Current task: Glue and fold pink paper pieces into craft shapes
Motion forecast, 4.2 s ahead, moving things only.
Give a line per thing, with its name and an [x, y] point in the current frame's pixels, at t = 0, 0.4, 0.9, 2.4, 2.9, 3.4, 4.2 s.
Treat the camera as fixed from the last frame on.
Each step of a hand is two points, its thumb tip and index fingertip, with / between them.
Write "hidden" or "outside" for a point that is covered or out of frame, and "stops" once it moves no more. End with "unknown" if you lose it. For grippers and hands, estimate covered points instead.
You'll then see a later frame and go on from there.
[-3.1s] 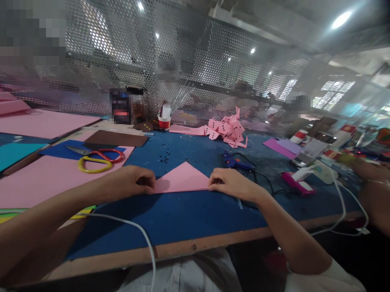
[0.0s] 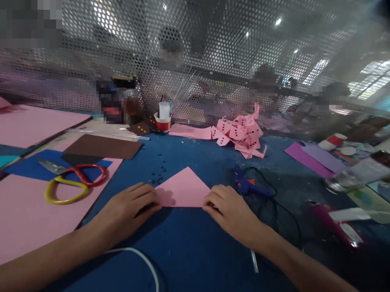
left hand: [160, 204]/[160, 207] [159, 205]/[160, 210] [165, 205]/[159, 209] [163, 203]/[165, 205] [159, 211]/[173, 212] [169, 220]/[179, 211] [176, 226]/[187, 211]

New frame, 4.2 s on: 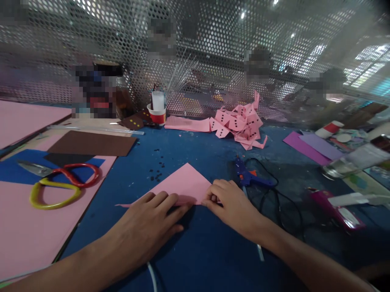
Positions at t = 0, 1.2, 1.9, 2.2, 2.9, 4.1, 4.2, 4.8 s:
right hand: [204, 200]/[208, 204] [218, 200]/[223, 202] [224, 200]/[228, 202] [224, 199]/[230, 203] [229, 200]/[231, 203] [227, 198]/[227, 199] [222, 196]/[223, 199] [219, 199]/[219, 202]

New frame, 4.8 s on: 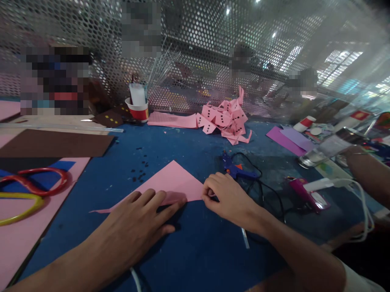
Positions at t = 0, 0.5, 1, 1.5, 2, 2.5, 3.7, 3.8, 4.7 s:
left hand: [170, 222]/[183, 204] [170, 223]/[185, 202] [171, 223]/[185, 202] [171, 222]/[185, 201] [172, 223]/[181, 204] [171, 223]/[179, 204] [156, 227]/[162, 208] [154, 226]/[161, 208] [134, 229]/[147, 209]
right hand: [207, 195]/[207, 198] [215, 193]/[214, 197] [220, 193]/[219, 196] [224, 191]/[224, 194] [190, 198]/[191, 199] [197, 197]/[195, 199] [199, 196]/[198, 200] stops

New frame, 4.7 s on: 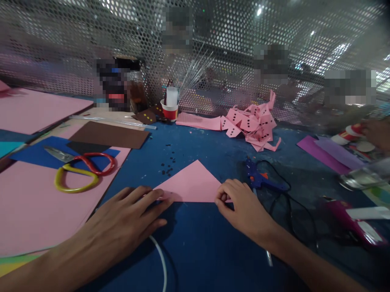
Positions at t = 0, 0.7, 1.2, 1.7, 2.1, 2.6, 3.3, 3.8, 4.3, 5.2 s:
left hand: [162, 217]/[173, 201] [157, 215]/[168, 201] [155, 205]/[166, 202] [164, 194]/[161, 198] [162, 194]/[156, 198] [158, 194]/[152, 196] [139, 188]/[137, 187] [162, 198]/[169, 202] [165, 196]/[166, 203] [169, 197]/[169, 199]

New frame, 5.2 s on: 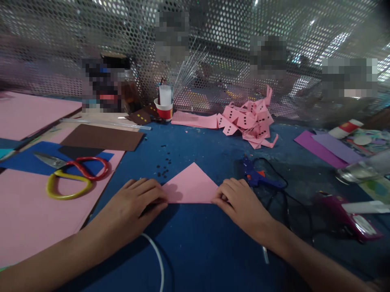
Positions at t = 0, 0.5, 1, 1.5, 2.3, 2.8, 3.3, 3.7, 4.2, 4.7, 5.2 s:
left hand: [166, 200]/[166, 201] [171, 201]/[168, 204] [172, 199]/[166, 204] [173, 199]/[167, 198] [164, 195]/[161, 199] [157, 196]/[160, 202] [151, 197]/[153, 203] [150, 196]/[156, 202] [137, 219]/[163, 212] [165, 227]/[172, 208] [173, 226]/[181, 207]
right hand: [213, 199]/[219, 202] [208, 204]/[209, 207] [209, 202]/[211, 207] [209, 201]/[214, 205] [214, 201]/[216, 203] [219, 200]/[216, 203] [227, 200]/[219, 203] [230, 199]/[218, 203] [229, 210]/[221, 211] [227, 218]/[209, 209] [218, 219]/[201, 208]

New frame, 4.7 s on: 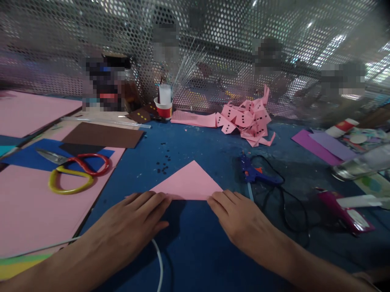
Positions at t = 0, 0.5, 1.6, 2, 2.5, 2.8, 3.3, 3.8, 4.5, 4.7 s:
left hand: [164, 221]/[171, 203] [172, 220]/[180, 202] [179, 221]/[185, 201] [178, 221]/[187, 201] [177, 221]/[187, 203] [178, 220]/[187, 203] [175, 217]/[188, 199] [170, 218]/[179, 200] [152, 218]/[159, 203] [143, 219]/[151, 200]
right hand: [224, 212]/[207, 204] [216, 213]/[199, 202] [215, 214]/[196, 199] [215, 213]/[194, 197] [217, 215]/[198, 198] [216, 210]/[204, 200] [219, 197]/[217, 202] [228, 196]/[224, 199] stops

